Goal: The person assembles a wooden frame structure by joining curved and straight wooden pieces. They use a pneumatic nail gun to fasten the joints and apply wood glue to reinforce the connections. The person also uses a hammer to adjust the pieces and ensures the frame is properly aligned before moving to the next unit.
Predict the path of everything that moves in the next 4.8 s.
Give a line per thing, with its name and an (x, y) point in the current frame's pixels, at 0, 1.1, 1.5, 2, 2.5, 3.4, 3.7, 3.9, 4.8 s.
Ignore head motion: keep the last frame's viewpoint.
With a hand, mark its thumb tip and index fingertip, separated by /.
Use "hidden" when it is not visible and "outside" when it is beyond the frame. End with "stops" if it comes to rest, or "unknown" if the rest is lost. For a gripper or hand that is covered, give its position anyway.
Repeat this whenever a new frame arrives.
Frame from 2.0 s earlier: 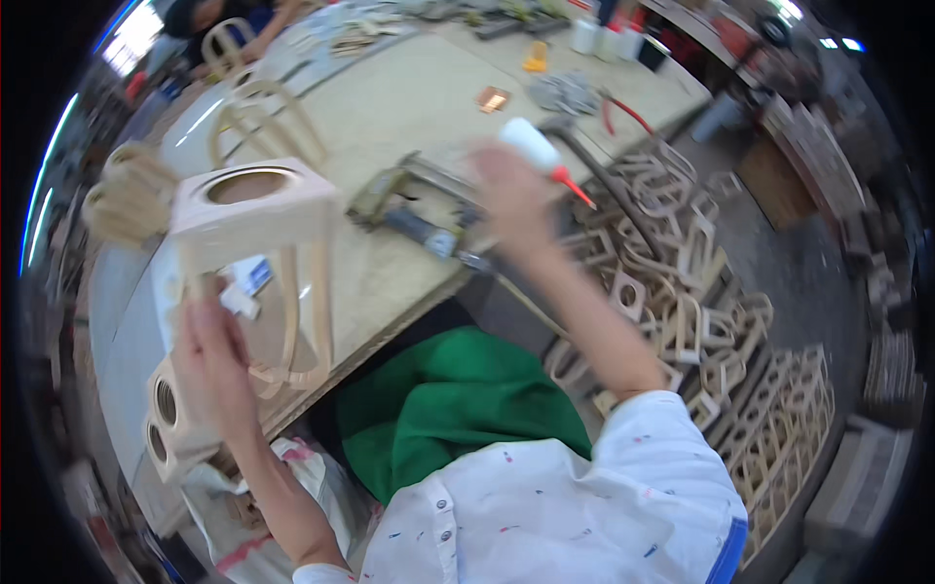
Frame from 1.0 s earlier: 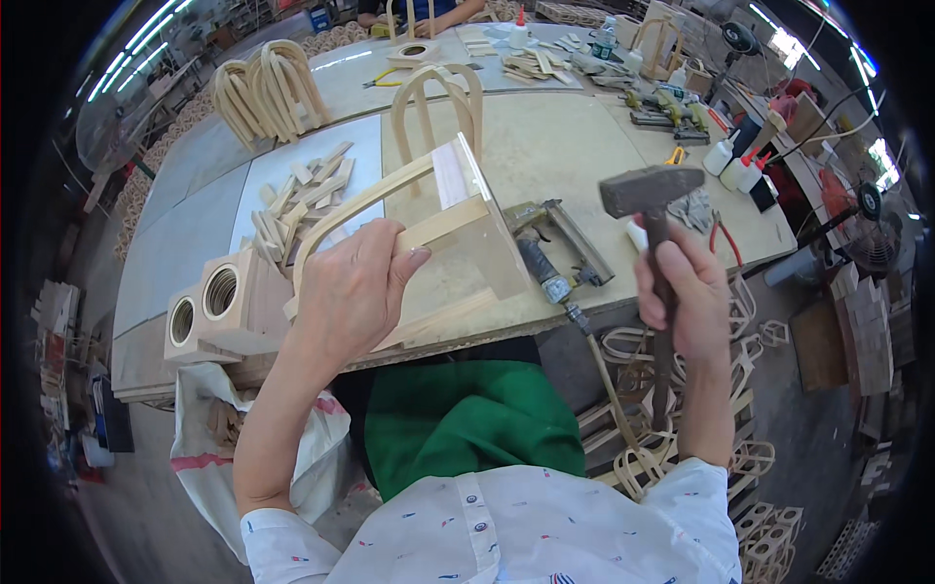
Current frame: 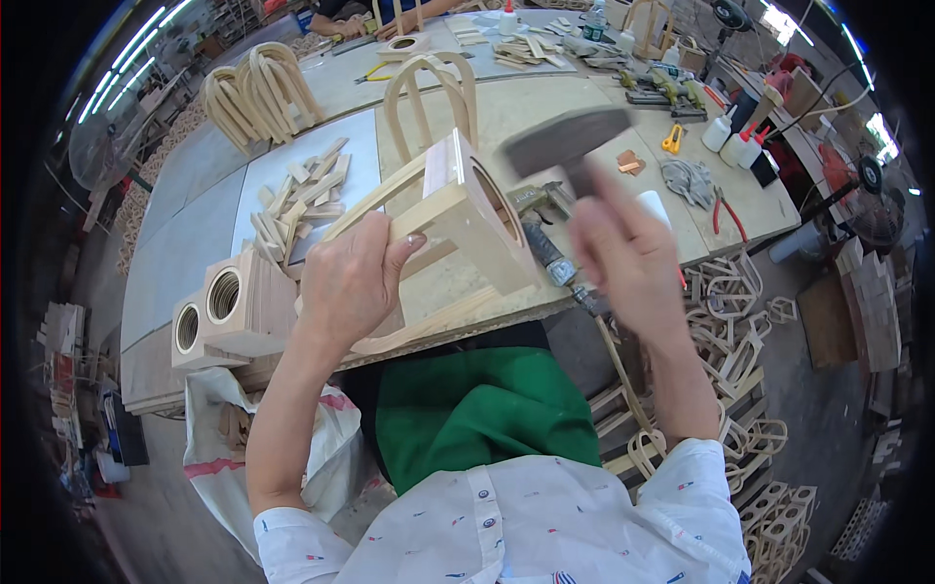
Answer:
wooden frame with curved legs and holed square plate: (431, 245) (423, 181) (447, 179) (430, 182) (424, 194) (424, 192) (429, 194) (393, 211) (398, 233)
hammer: (592, 197) (706, 221) (684, 219) (699, 257) stops
green pneumatic nail gun: (548, 234) (548, 234) (548, 234) (537, 221) (584, 194) (346, 202) (305, 224) (281, 255) (567, 194)
left hand: (411, 231)/(380, 245) (377, 203)/(392, 221) (409, 217)/(382, 189) (408, 240)/(373, 196) (412, 247)/(381, 210) (418, 249)/(388, 212) (423, 250)/(388, 213) (415, 254)/(377, 218) (378, 219)/(394, 222)
right hand: (589, 205)/(583, 159) (703, 219)/(700, 195) (684, 212)/(684, 197) (550, 270)/(564, 223) (585, 187)/(598, 180) (437, 153)/(469, 140) (391, 155)/(452, 169) (392, 200)/(466, 200) (578, 215)/(578, 192)

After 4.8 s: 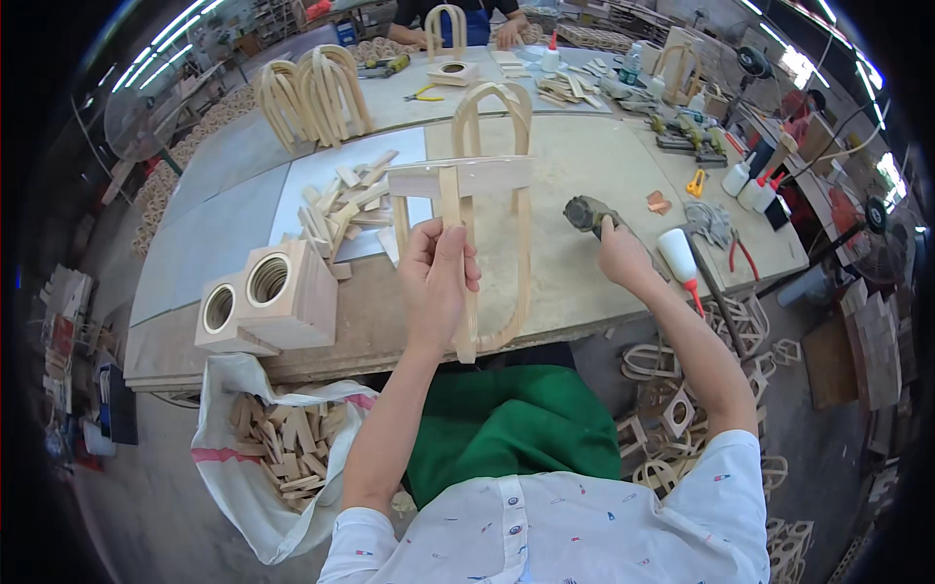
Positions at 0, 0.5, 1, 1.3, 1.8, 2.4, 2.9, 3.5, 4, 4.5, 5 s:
wooden frame with curved legs and holed square plate: (467, 241) (494, 258) (737, 472) (670, 510) (689, 503) hidden hidden hidden hidden hidden hidden
bunch of small wooden blocks: (390, 245) (390, 245) (390, 245) (390, 245) (390, 245) (390, 245) (390, 245) (387, 245) (465, 275) (461, 281) (471, 266)
left hand: (453, 225)/(463, 231) (485, 260)/(490, 261) (688, 405)/(704, 379) (607, 398)/(619, 396) (509, 378)/(515, 377) (512, 399)/(521, 391) (437, 412)/(452, 405) (394, 250)/(372, 248) (385, 210)/(374, 194) (381, 177)/(364, 171) (401, 217)/(399, 207)
right hand: (609, 247)/(611, 225) (573, 277)/(572, 257) (709, 504)/(714, 490) (675, 506)/(669, 510) (699, 489)/(697, 491) (610, 472)/(611, 467) (498, 351)/(494, 338) (482, 296)/(479, 289) (461, 276)/(458, 276) (457, 283)/(456, 285) (472, 268)/(465, 261)

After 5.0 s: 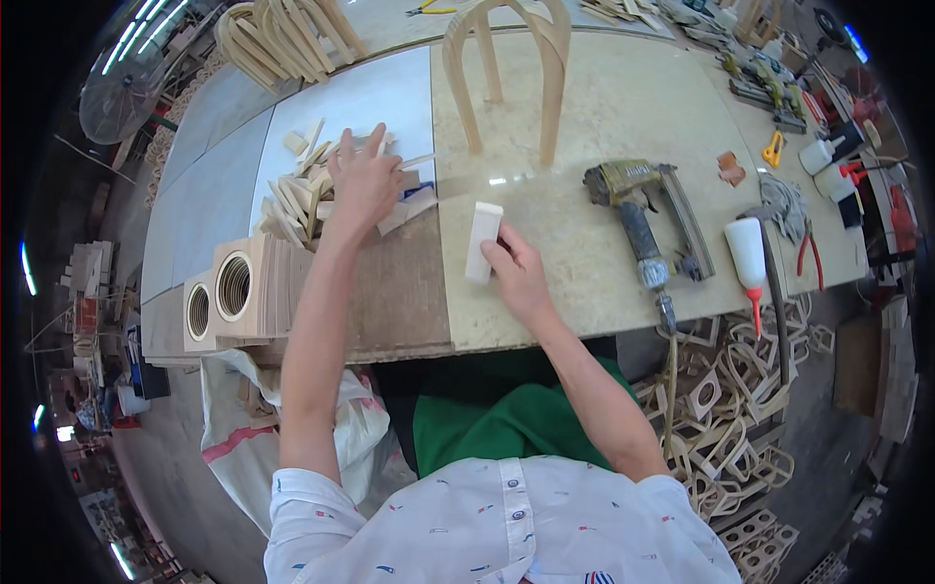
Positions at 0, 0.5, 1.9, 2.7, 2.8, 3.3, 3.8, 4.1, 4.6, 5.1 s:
bunch of small wooden blocks: (482, 242) (503, 267) (500, 287) (491, 290) (499, 291) (499, 288) (494, 281) (500, 283) (513, 264) (527, 322)
left hand: (394, 173)/(392, 158) (457, 272)/(454, 253) (395, 222)/(401, 200) (458, 272)/(462, 245) (427, 235)/(429, 208) (448, 236)/(444, 219) (473, 268)/(479, 240) (480, 284)/(482, 245) (485, 290)/(497, 247) (510, 343)/(510, 295)
right hand: (484, 243)/(476, 231) (511, 269)/(500, 255) (505, 295)/(501, 266) (503, 300)/(500, 275) (506, 299)/(502, 276) (505, 298)/(504, 272) (504, 299)/(505, 272) (509, 298)/(509, 271) (567, 292)/(562, 275) (533, 326)/(529, 303)

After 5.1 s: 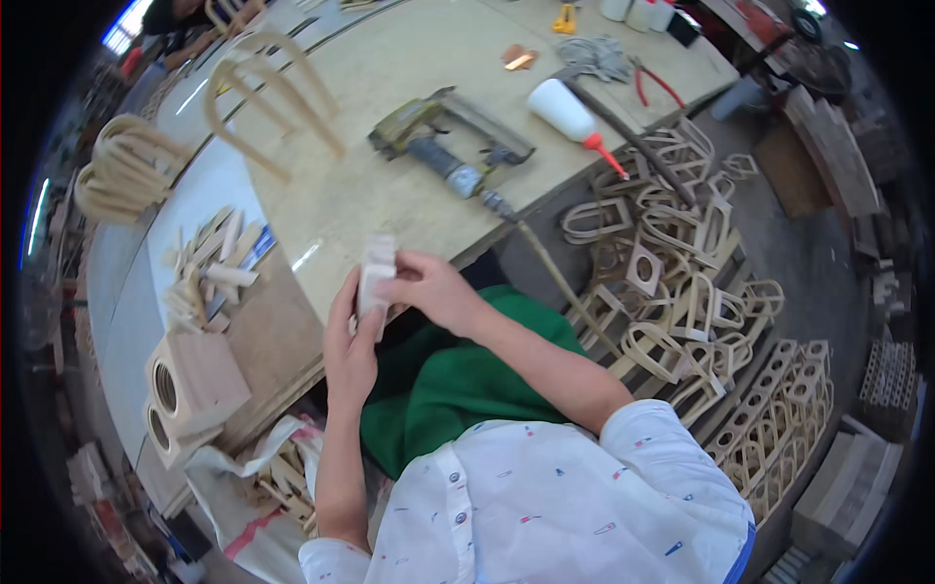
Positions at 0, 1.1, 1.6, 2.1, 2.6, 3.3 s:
white glue bottle with red nozzle: (567, 115) hidden (537, 37) (405, 118) (397, 116) (393, 134)
bunch of small wooden blocks: (375, 285) (347, 333) (360, 284) (396, 281) (387, 283) (384, 296)
left hand: (375, 312)/(356, 272) (367, 358)/(344, 336) (374, 308)/(356, 280) (408, 307)/(388, 273) (400, 307)/(383, 275) (392, 318)/(381, 284)
right hand: (382, 285)/(376, 269) (547, 70)/(542, 60) (587, 24)/(554, 4) (444, 91)/(435, 75) (440, 96)/(430, 70) (424, 121)/(417, 91)

